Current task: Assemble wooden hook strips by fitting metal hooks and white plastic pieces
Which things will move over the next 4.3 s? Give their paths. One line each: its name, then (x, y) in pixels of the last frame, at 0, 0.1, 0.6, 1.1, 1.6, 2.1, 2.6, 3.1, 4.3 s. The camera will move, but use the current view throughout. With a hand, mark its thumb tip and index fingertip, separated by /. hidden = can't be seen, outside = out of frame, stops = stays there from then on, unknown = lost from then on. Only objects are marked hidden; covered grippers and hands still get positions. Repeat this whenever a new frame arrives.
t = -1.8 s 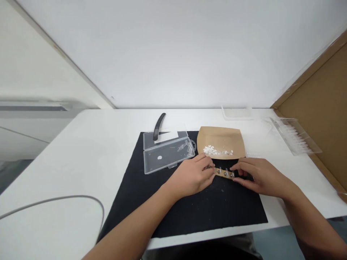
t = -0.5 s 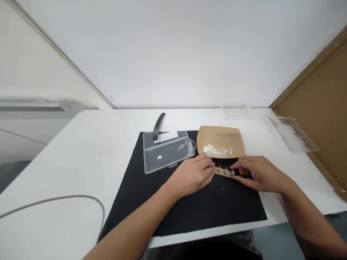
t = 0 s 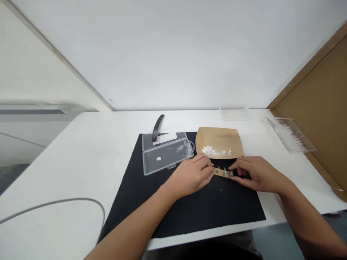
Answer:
wooden strip with metal pegs and white tips: (221, 173) (220, 172) (221, 172) (221, 172) (221, 172) (221, 172) (222, 171) (224, 171) (226, 162)
left hand: (213, 172)/(210, 173) (214, 173)/(210, 173) (213, 172)/(210, 173) (212, 172)/(210, 173) (212, 173)/(212, 168) (212, 175)/(211, 168) (212, 175)/(208, 168) (212, 174)/(210, 166) (211, 168)/(209, 158)
right hand: (236, 178)/(232, 171) (235, 178)/(231, 171) (235, 177)/(230, 170) (235, 176)/(231, 170) (231, 180)/(229, 171) (232, 177)/(230, 172) (237, 174)/(234, 171) (239, 173)/(236, 169) (235, 167)/(234, 158)

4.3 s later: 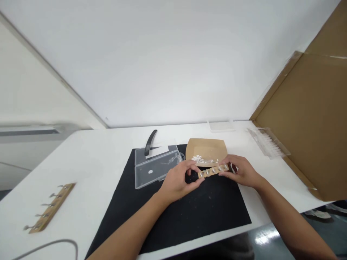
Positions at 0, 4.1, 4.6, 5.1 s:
wooden strip with metal pegs: (53, 207) (25, 220) (96, 178) (197, 181)
left hand: (200, 178)/(198, 168) (53, 205)/(47, 213) (110, 174)/(108, 178) (199, 187)/(197, 181)

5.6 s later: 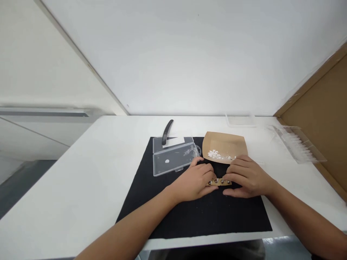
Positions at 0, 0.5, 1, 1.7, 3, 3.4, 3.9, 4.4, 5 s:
left hand: (218, 187)/(214, 181) (217, 189)/(214, 181) (217, 189)/(214, 181) (216, 189)/(214, 182) (216, 188)/(213, 181) (215, 187)/(212, 182) (215, 189)/(211, 181) (211, 187)/(208, 183) (209, 181)/(208, 182)
right hand: (225, 192)/(227, 180) (222, 183)/(223, 182) (223, 184)/(223, 184) (222, 184)/(223, 183) (228, 182)/(221, 180) (225, 184)/(215, 174) (223, 185)/(215, 176) (224, 183)/(217, 178) (223, 183)/(216, 178)

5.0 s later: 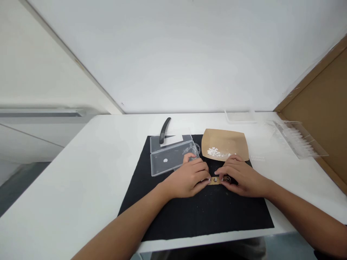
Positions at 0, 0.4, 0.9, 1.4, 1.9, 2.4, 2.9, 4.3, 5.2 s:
small metal peg: hidden hidden (203, 179) (203, 179) (203, 178) (203, 177) (202, 175) (205, 168) (205, 166)
left hand: (209, 179)/(208, 181) (207, 180)/(208, 182) (207, 183)/(206, 180) (201, 179)/(200, 181) (204, 182)/(203, 183) (202, 175)/(199, 178) (200, 173)/(200, 175) (204, 167)/(203, 168) (203, 167)/(203, 168)

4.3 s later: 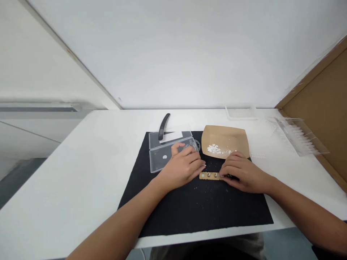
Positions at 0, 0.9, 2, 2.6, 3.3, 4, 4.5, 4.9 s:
small metal peg: (204, 165) (205, 163) (205, 162) (205, 162) (204, 163) (206, 173) stops
left hand: (204, 164)/(203, 165) (202, 164)/(203, 165) (202, 161)/(203, 164) (203, 164)/(202, 163) (202, 161)/(202, 163) (207, 173)/(206, 173) stops

